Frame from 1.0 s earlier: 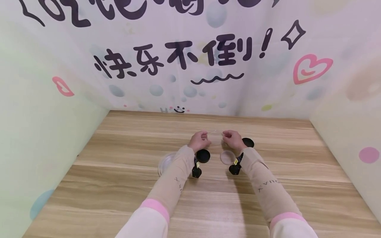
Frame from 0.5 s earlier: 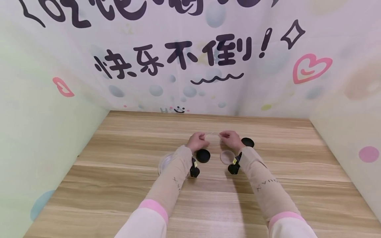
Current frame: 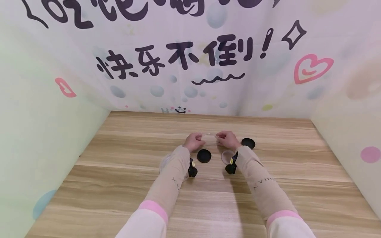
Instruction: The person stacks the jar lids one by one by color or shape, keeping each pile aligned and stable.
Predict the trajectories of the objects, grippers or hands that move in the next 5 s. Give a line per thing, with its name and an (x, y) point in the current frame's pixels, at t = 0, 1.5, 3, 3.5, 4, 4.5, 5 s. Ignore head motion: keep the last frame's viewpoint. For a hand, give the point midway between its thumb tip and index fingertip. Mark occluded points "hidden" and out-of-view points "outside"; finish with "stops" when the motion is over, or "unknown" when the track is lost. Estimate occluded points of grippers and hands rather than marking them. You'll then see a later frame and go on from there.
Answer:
clear plastic lid: (209, 140) (200, 141) (185, 145) (180, 151) (178, 157) (174, 163) (173, 166)
left hand: (205, 138) (195, 137) (183, 138) (178, 144) (176, 147) (172, 154) (169, 156)
right hand: (215, 137) (207, 137) (197, 138) (191, 145) (187, 148) (183, 154) (180, 156)

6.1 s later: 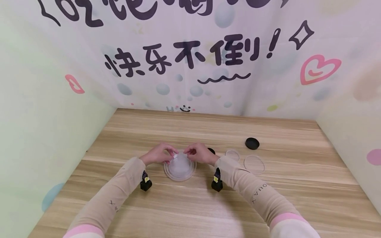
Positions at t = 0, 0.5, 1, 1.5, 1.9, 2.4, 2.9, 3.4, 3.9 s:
left hand: (174, 156) (174, 156) (178, 150) (193, 147) (204, 147) (223, 149) (242, 155) (247, 153) (252, 154)
right hand: (186, 156) (186, 155) (191, 152) (206, 150) (219, 148) (239, 145) (253, 147) (262, 154) (263, 158)

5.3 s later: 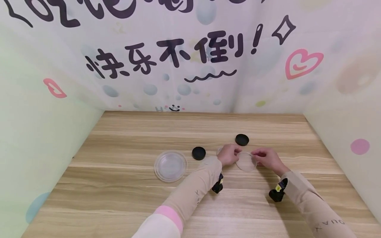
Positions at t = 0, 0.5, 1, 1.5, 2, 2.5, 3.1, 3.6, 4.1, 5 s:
clear plastic lid: (246, 161) (246, 162) (247, 161) (242, 155) (232, 151) (219, 146) (202, 145) (188, 147) (180, 150) (169, 159)
left hand: (240, 154) (239, 155) (239, 154) (236, 148) (226, 143) (213, 138) (197, 138) (183, 140) (177, 143) (165, 150)
right hand: (252, 155) (252, 155) (253, 154) (249, 149) (238, 145) (226, 139) (209, 137) (195, 139) (187, 143) (175, 149)

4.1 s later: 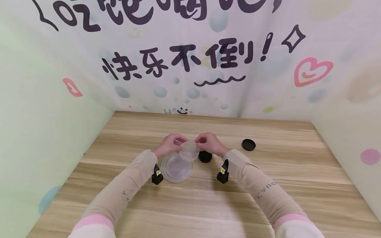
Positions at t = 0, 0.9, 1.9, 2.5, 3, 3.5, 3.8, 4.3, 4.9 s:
clear plastic lid: (189, 151) (178, 159) (177, 164) stops
left hand: (185, 144) (174, 151) (173, 157) (173, 156) (173, 154) (178, 150) (188, 146) (207, 143) (221, 144)
right hand: (195, 144) (183, 150) (182, 156) (182, 156) (184, 154) (196, 148) (207, 143) (223, 140) (236, 143)

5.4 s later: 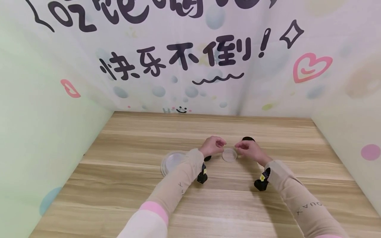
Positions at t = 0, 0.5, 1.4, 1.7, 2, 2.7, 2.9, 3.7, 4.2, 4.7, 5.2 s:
small clear plastic lid: (229, 155) (230, 155) (230, 157) (231, 157) (230, 157) (230, 150) (227, 148) (207, 143) (195, 145) (185, 151) (178, 157)
left hand: (224, 147) (226, 150) (227, 153) (227, 153) (227, 154) (226, 146) (222, 143) (203, 137) (190, 140) (181, 146) (175, 152)
right hand: (235, 148) (235, 152) (234, 153) (235, 153) (235, 154) (234, 146) (231, 143) (212, 138) (200, 140) (190, 145) (183, 151)

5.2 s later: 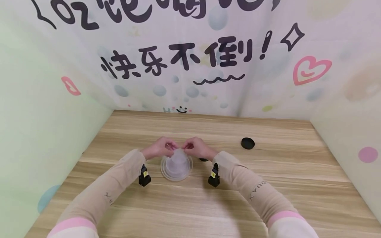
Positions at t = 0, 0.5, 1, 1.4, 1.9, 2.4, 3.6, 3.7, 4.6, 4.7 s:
left hand: (175, 152) (173, 155) (172, 156) (172, 157) (172, 155) (175, 150) (210, 145) (213, 144) (238, 143) (240, 144)

